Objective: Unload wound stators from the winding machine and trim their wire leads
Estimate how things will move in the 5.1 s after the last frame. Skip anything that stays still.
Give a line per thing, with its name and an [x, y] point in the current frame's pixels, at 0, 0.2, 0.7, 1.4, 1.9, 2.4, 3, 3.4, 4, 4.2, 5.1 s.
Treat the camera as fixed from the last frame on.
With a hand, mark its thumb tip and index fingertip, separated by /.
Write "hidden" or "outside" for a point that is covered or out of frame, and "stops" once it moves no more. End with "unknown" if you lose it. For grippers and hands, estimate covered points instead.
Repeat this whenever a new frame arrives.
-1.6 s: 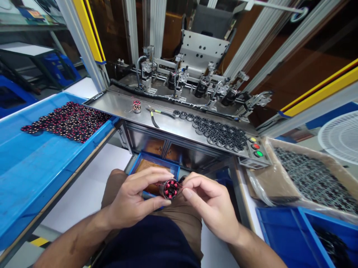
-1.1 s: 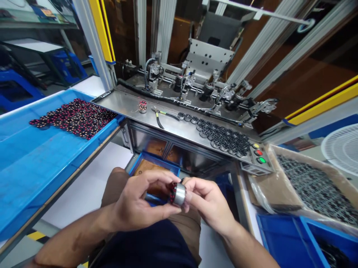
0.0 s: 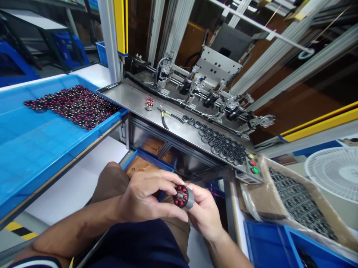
red-wound stator: [183, 197] [180, 195] [178, 189] [181, 190] [185, 195] [187, 193] [187, 188] [185, 192] [179, 189] [180, 190] [187, 192]
left hand: [188, 222]/[181, 196] [184, 219]/[176, 193] [178, 212]/[179, 181] [185, 205]/[189, 180] [188, 215]/[191, 186] [190, 210]/[190, 185] [183, 193]/[191, 183] [183, 209]/[190, 187] [179, 203]/[183, 178] [178, 203]/[185, 178] [185, 194]/[186, 192]
right hand: [180, 200]/[180, 202] [181, 198]/[181, 203] [189, 196]/[189, 206] [190, 217]/[201, 191] [191, 213]/[189, 211] [199, 204]/[200, 203] [198, 193]/[197, 195] [193, 184]/[189, 198] [184, 182]/[180, 192] [185, 182]/[181, 192] [199, 198]/[196, 197]

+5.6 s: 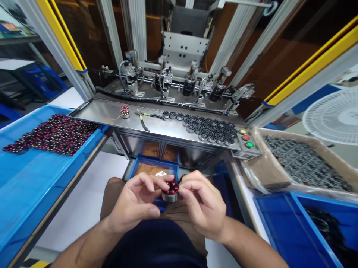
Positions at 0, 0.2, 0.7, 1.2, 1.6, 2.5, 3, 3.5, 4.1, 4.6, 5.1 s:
red-wound stator: [171, 191] [172, 201] [170, 197] [166, 199] [161, 189] [161, 187] [155, 175] [166, 185] [161, 187] [158, 190] [132, 203]
left hand: [160, 212]/[153, 191] [163, 196]/[172, 190] [169, 201]/[171, 193] [160, 181]/[179, 200] [143, 177]/[161, 169] [159, 195]/[158, 178] [156, 188]/[147, 175] [160, 205]/[155, 165] [162, 199]/[166, 177] [156, 201]/[166, 181] [131, 209]/[137, 193]
right hand: [183, 188]/[179, 194] [184, 197]/[178, 199] [179, 206]/[178, 194] [178, 196]/[176, 199] [179, 181]/[175, 190] [174, 182]/[171, 187] [161, 188]/[160, 197] [164, 196]/[166, 177] [171, 195]/[170, 198] [180, 201]/[183, 191] [153, 168]/[155, 166]

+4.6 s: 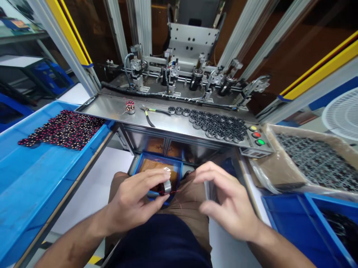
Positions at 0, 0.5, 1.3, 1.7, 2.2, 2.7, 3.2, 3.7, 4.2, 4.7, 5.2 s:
red-wound stator: [164, 187] [139, 198] [110, 175] [127, 170] [150, 175] [147, 175] [146, 180] [148, 180] stops
green-handled wire cutters: [149, 112] [149, 112] [156, 111] [169, 187] [171, 200] [168, 198] [166, 200] [168, 195] [166, 196] [178, 192] [172, 205]
left hand: [163, 198]/[173, 178] [138, 204]/[144, 189] [108, 175]/[108, 167] [127, 174]/[129, 160] [154, 183]/[153, 164] [151, 184]/[150, 166] [144, 184]/[148, 174] [146, 188]/[149, 177] [147, 189]/[151, 179] [146, 186]/[145, 173] [144, 187]/[149, 180]
right hand: [187, 199]/[190, 189] [160, 165]/[161, 163] [152, 108]/[154, 111] [168, 200]/[165, 179] [171, 219]/[163, 188] [170, 210]/[161, 188] [169, 215]/[159, 186] [170, 210]/[160, 185] [168, 208]/[158, 183] [179, 207]/[170, 184] [187, 236]/[169, 197]

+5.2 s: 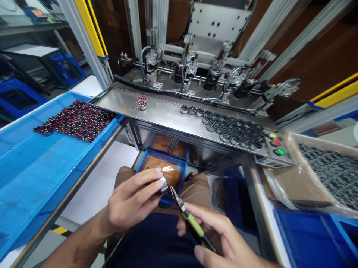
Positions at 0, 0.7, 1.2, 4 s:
red-wound stator: [163, 185] [162, 186] [160, 184] [49, 134]
green-handled wire cutters: [186, 213] [181, 211] [189, 197] [154, 102]
left hand: [156, 190]/[164, 184] [155, 191]/[160, 187] [155, 189]/[159, 183] [59, 124]/[52, 120]
right hand: [201, 249]/[185, 204] [192, 242]/[179, 201] [191, 224]/[182, 192] [158, 110]/[160, 109]

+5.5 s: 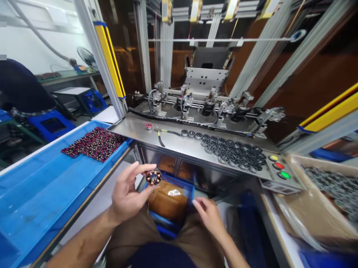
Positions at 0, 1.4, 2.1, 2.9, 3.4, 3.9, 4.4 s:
copper-wound stator: [153, 177] [166, 201] [170, 210] [166, 207] [166, 210] [165, 210] [162, 210]
left hand: [154, 185]/[137, 162] [163, 212]/[160, 178] [166, 221]/[162, 187] [173, 221]/[171, 195] [168, 219]/[167, 196] [168, 222]/[167, 198] [166, 222]/[166, 197]
right hand: [196, 201]/[195, 204] [177, 209]/[177, 218] [176, 231]/[185, 216] [179, 213]/[183, 221] [183, 202]/[180, 210] [180, 199]/[178, 205] [175, 214]/[177, 215]

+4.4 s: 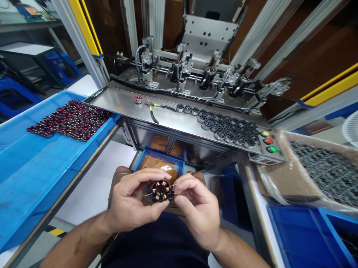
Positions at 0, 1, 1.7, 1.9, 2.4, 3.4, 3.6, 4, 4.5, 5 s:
copper-wound stator: [161, 191] [163, 194] [167, 198] [168, 196] [168, 194] [171, 190] [170, 196] [172, 191] stops
left hand: [165, 201]/[166, 177] [166, 200]/[170, 179] [171, 218]/[178, 195] [171, 214]/[179, 187] [175, 207]/[169, 186] [156, 208]/[157, 190] [147, 213]/[158, 176] [166, 208]/[169, 186] [169, 209]/[168, 187] [162, 204]/[163, 185]
right hand: [175, 193]/[177, 194] [175, 207]/[173, 205] [171, 222]/[168, 213] [177, 211]/[174, 212] [185, 198]/[179, 201] [187, 188]/[183, 194] [185, 194]/[182, 199] [188, 192]/[184, 200] [179, 182]/[179, 196] [181, 182]/[179, 192]

